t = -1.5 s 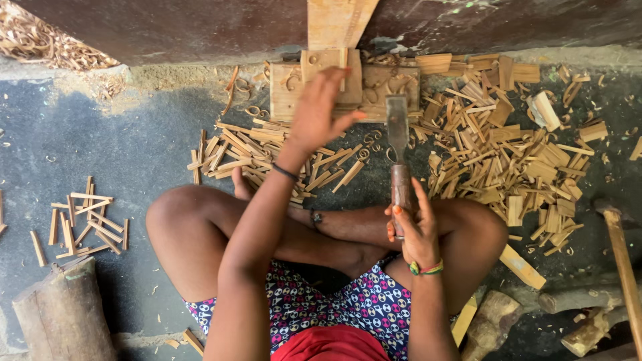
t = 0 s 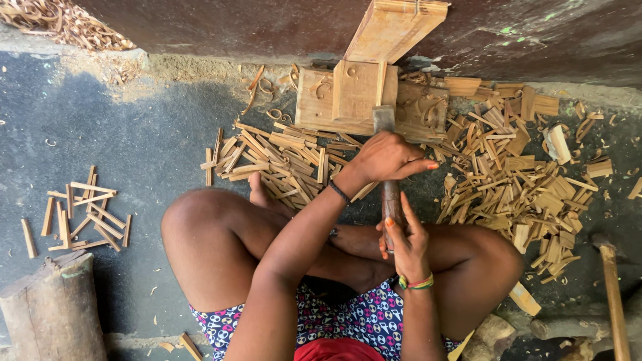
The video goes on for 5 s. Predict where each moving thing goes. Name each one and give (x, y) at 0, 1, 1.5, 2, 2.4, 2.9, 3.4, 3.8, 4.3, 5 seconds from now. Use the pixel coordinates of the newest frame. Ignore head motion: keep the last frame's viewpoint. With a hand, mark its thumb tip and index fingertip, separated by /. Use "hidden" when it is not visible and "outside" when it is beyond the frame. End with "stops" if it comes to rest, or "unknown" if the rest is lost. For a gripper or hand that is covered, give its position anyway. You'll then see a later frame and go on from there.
wide chisel with wooden handle: (389, 179) (385, 149) (378, 142) (433, 158) (417, 185) (418, 181) (390, 182) (375, 181) (372, 173) (369, 154)
thin wooden stick: (381, 83) (381, 83) (381, 83) (381, 83) (377, 86) (371, 83) stops
left hand: (433, 167)/(405, 168) (434, 135)/(413, 136) (428, 125)/(409, 122) (376, 109)/(366, 92) (388, 118)/(377, 87) (371, 114)/(359, 84) (420, 173)/(409, 145) (421, 168)/(401, 162) (417, 154)/(400, 151) (413, 138)/(401, 135)
right hand: (388, 221)/(401, 193) (380, 184)/(397, 155) (371, 175)/(387, 145) (437, 201)/(437, 166) (416, 218)/(427, 191) (413, 217)/(428, 191) (387, 218)/(400, 191) (377, 217)/(387, 190) (374, 205)/(381, 181) (368, 188)/(379, 164)

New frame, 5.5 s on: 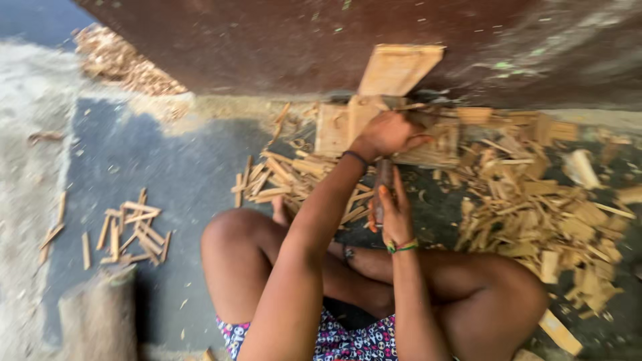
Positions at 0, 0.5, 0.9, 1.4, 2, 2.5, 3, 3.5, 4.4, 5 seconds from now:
wide chisel with wooden handle: (384, 160) (435, 184) (443, 193) (431, 203) (398, 200) (394, 195) (392, 184) (393, 160) (449, 179) (432, 190)
left hand: (426, 141)/(416, 137) (447, 184)/(434, 178) (404, 153)/(393, 132) (384, 137)/(376, 118) (438, 188)/(421, 185) (430, 175)/(415, 175) (430, 168)/(416, 168) (431, 141)/(414, 144) (380, 146)/(379, 135) (391, 144)/(382, 121)
right hand: (382, 188)/(394, 166) (437, 209)/(442, 186) (433, 228)/(446, 207) (424, 242)/(441, 215) (401, 237)/(411, 210) (402, 230)/(406, 205) (393, 215)/(401, 192) (393, 191)/(405, 169) (448, 207)/(454, 186) (430, 220)/(441, 200)

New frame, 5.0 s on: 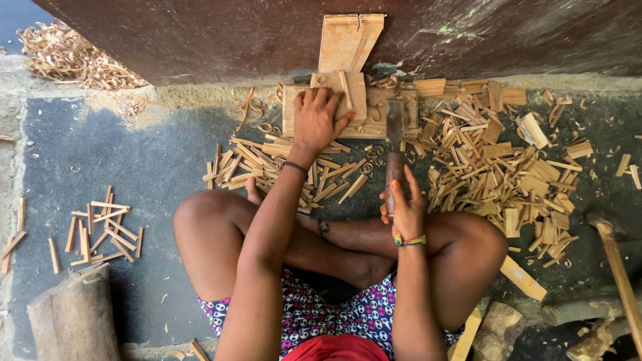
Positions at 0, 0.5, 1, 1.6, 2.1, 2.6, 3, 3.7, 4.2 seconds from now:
wide chisel with wooden handle: (394, 155) (397, 156) (383, 170) (366, 170) (363, 169) (363, 165) (360, 163) (356, 137) (350, 125)
left hand: (352, 115)/(342, 94) (343, 112)/(331, 91) (385, 144)/(377, 113) (394, 153)/(382, 148) (393, 149)/(378, 149) (393, 145)/(374, 146) (388, 144)/(375, 139) (387, 121)/(382, 114) (384, 101)/(373, 100)
right hand: (394, 183)/(404, 166) (397, 184)/(408, 165) (386, 200)/(395, 180) (374, 200)/(382, 178) (373, 199)/(379, 177) (371, 194)/(377, 174) (365, 192)/(373, 170) (356, 163)/(368, 143) (348, 151)/(359, 130)

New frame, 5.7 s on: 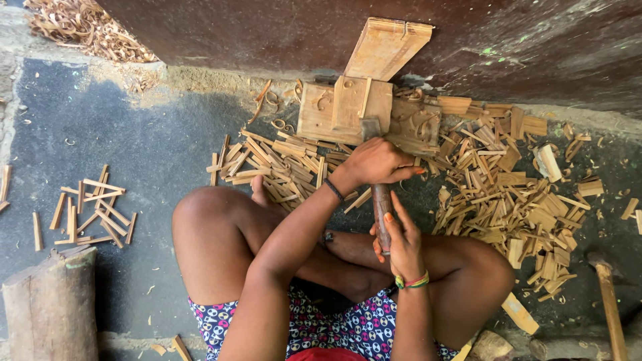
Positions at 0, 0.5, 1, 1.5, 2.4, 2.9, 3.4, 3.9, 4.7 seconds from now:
wide chisel with wooden handle: (380, 186) (379, 183) (378, 182) (376, 178) (372, 146) (378, 136) (387, 183) (384, 183) (376, 169)
left hand: (417, 174)/(403, 169) (417, 170)/(402, 168) (416, 167)/(395, 165) (413, 164)/(388, 161) (415, 132)/(406, 128) (422, 128)/(415, 122) (431, 171)/(419, 166) (424, 170)/(417, 167) (416, 160)/(406, 158)
right hand: (388, 216)/(392, 193) (386, 214)/(392, 191) (383, 215)/(391, 192) (374, 209)/(386, 187) (369, 174)/(380, 157) (384, 166)/(386, 148) (393, 216)/(398, 193) (395, 214)/(397, 192) (377, 199)/(382, 183)

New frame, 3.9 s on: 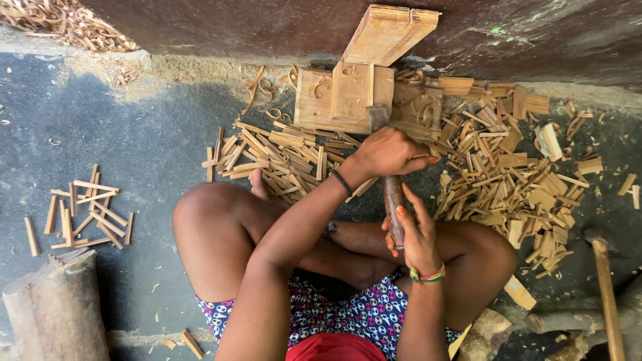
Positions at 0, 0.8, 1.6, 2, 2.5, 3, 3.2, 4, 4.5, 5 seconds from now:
wide chisel with wooden handle: (388, 176) (379, 162) (376, 131) (376, 141) (432, 166) (415, 177) (406, 188) (390, 182) (378, 175) (372, 165)
left hand: (431, 163)/(422, 158) (420, 151)/(410, 148) (415, 117)/(402, 116) (411, 125)/(393, 122) (370, 116)/(365, 84) (369, 113)/(364, 83) (367, 113)/(367, 90) (399, 134)/(390, 95) (416, 162)/(389, 159) (408, 146)/(390, 146)
right hand: (400, 209)/(401, 185) (381, 193)/(386, 175) (375, 157)/(379, 144) (383, 163)/(383, 145) (419, 196)/(435, 176) (407, 213)/(422, 188) (399, 221)/(412, 199) (390, 218)/(397, 193) (388, 208)/(387, 187) (380, 197)/(380, 180)

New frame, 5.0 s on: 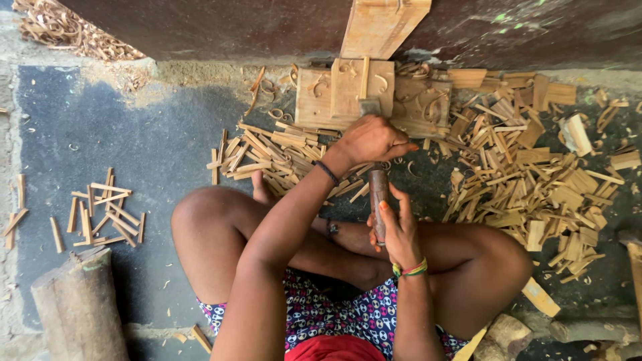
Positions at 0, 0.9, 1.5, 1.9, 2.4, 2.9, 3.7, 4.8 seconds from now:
wide chisel with wooden handle: (376, 170) (377, 150) (375, 138) (400, 167) (392, 186) (383, 178) (379, 160) (422, 148)
left hand: (412, 151)/(395, 150) (413, 131)/(401, 128) (415, 119)/(410, 116) (446, 160)/(438, 150) (433, 176)/(422, 170) (425, 162)/(409, 160) (418, 149)/(403, 146) (374, 117)/(367, 103)
right hand: (384, 203)/(385, 186) (381, 178)/(383, 166) (378, 167)/(379, 154) (404, 197)/(407, 179) (398, 216)/(400, 195) (391, 208)/(392, 193) (382, 190)/(384, 179) (406, 180)/(410, 174)

